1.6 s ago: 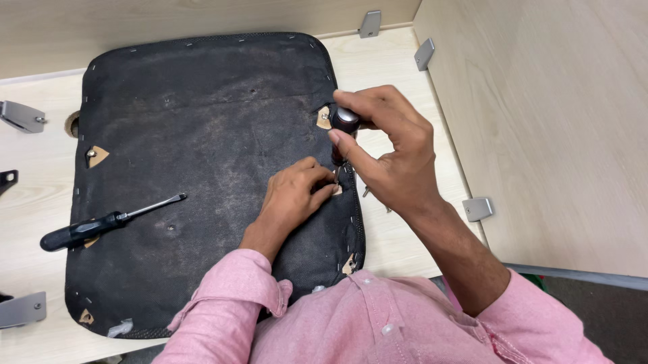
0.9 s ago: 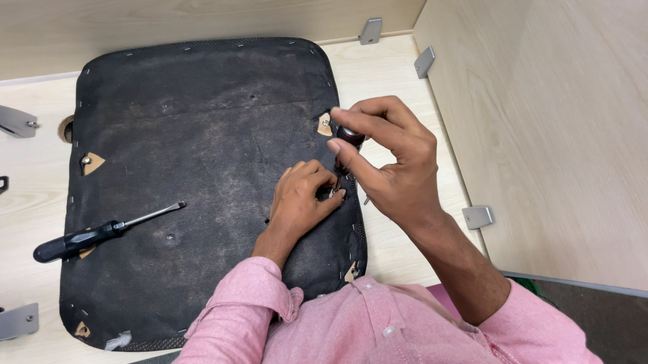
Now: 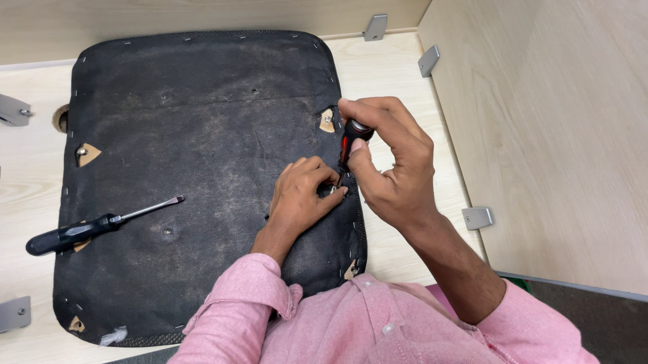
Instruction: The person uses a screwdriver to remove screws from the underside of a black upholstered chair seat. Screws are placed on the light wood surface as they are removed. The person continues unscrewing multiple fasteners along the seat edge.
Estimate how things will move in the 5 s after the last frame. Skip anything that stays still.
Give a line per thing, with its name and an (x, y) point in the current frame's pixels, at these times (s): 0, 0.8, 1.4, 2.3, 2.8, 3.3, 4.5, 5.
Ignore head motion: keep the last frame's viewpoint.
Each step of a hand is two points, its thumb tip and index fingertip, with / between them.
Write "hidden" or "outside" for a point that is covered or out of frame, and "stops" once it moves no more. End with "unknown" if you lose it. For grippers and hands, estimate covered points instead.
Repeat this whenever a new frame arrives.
right hand: (358, 147)/(347, 113) (353, 141)/(348, 101) (345, 133)/(339, 102) (354, 132)/(350, 99) (351, 135)/(352, 99) (352, 135)/(355, 101) (339, 135)/(339, 101) (356, 130)/(360, 93)

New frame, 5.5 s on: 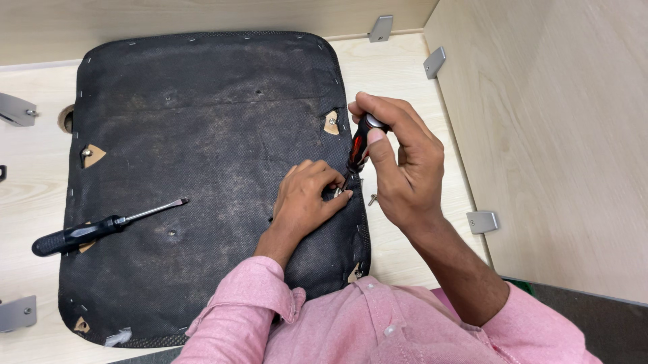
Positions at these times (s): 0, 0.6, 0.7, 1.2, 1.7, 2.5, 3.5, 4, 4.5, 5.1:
red and black screwdriver: (358, 150) (353, 155) (349, 153) (351, 153) (351, 153) (347, 153) (370, 168) (355, 162) (341, 154) (346, 157)
left hand: (348, 195)/(339, 186) (348, 194)/(338, 186) (349, 195)/(339, 185) (346, 200)/(341, 187) (344, 200)/(342, 169) (338, 200)/(345, 183) (329, 186)/(340, 177) (349, 190)/(345, 179) (347, 192)/(344, 184) (349, 193)/(339, 185)
right hand: (373, 138)/(363, 107) (345, 141)/(349, 111) (348, 135)/(348, 103) (352, 145)/(340, 117) (343, 141)/(338, 119) (363, 140)/(339, 120) (413, 98)/(388, 126) (380, 91)/(358, 61) (332, 102)/(311, 78) (338, 115)/(348, 110)

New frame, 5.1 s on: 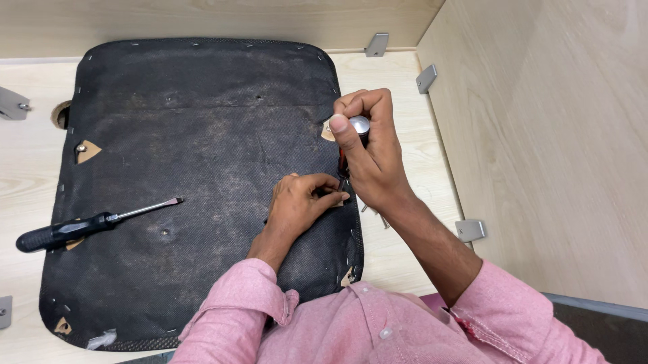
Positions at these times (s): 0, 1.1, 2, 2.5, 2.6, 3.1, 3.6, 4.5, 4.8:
red and black screwdriver: (345, 160) (347, 172) (357, 169) (351, 159) (352, 155) (348, 155) (350, 156) (350, 153) (351, 151)
right hand: (339, 119)/(348, 115) (347, 162)/(323, 164) (320, 176)/(320, 138) (342, 147)/(338, 116) (333, 159)/(332, 129) (335, 149)/(337, 114) (360, 140)/(349, 113) (355, 140)/(353, 104) (358, 140)/(358, 103)

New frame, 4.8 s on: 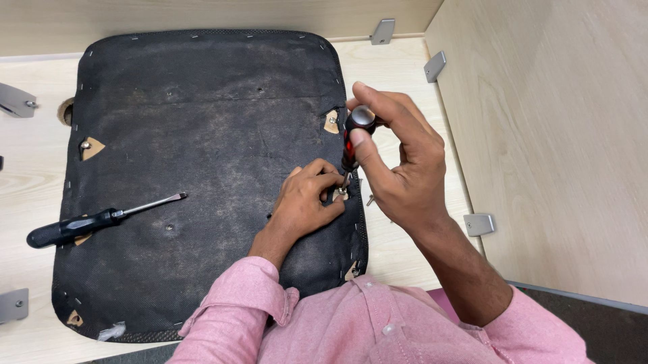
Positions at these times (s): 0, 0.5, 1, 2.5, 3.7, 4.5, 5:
red and black screwdriver: (351, 147) (352, 152) (355, 150) (351, 151) (361, 143) (367, 144) (365, 149)
left hand: (340, 202)/(343, 185) (341, 202)/(343, 185) (342, 204)/(343, 186) (375, 162)/(348, 139) (370, 173)/(371, 138) (375, 163)/(367, 138) (364, 174)/(357, 150)
right hand: (359, 136)/(359, 97) (357, 139)/(351, 109) (350, 137)/(347, 101) (332, 153)/(336, 121) (350, 141)/(356, 98) (345, 147)/(358, 103) (364, 138)/(359, 121)

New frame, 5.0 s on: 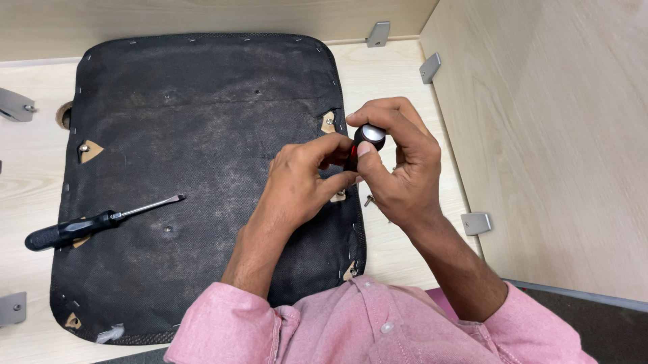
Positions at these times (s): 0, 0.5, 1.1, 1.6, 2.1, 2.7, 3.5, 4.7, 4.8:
red and black screwdriver: (358, 151) (355, 142) (371, 142) (398, 137) (407, 139) (416, 157) (410, 160) stops
left hand: (358, 176)/(351, 152) (366, 165)/(343, 154) (340, 199)/(332, 188) (351, 183)/(333, 192) (342, 197)/(328, 193) (347, 181)/(353, 174) (356, 194)/(342, 179) (345, 193)/(341, 179) (349, 192)/(341, 188)
right hand: (357, 140)/(352, 123) (346, 141)/(357, 106) (380, 122)/(394, 98) (458, 130)/(452, 131) (443, 154)/(430, 157) (436, 173)/(430, 179) (426, 173)/(419, 174) stops

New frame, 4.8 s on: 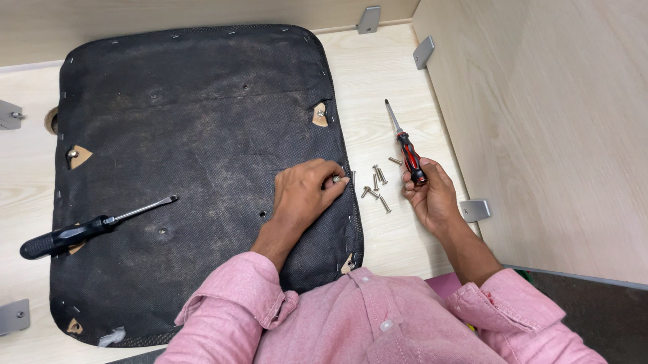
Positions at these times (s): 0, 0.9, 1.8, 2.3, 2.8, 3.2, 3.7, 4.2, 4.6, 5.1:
left hand: (346, 181)/(339, 177) (342, 185)/(330, 180) (336, 191)/(334, 180) (341, 167)/(326, 175) (336, 187)/(341, 176) (334, 201)/(340, 170) (346, 190)/(324, 172) (346, 189)/(324, 180) (337, 194)/(349, 183) (344, 182)/(326, 178)

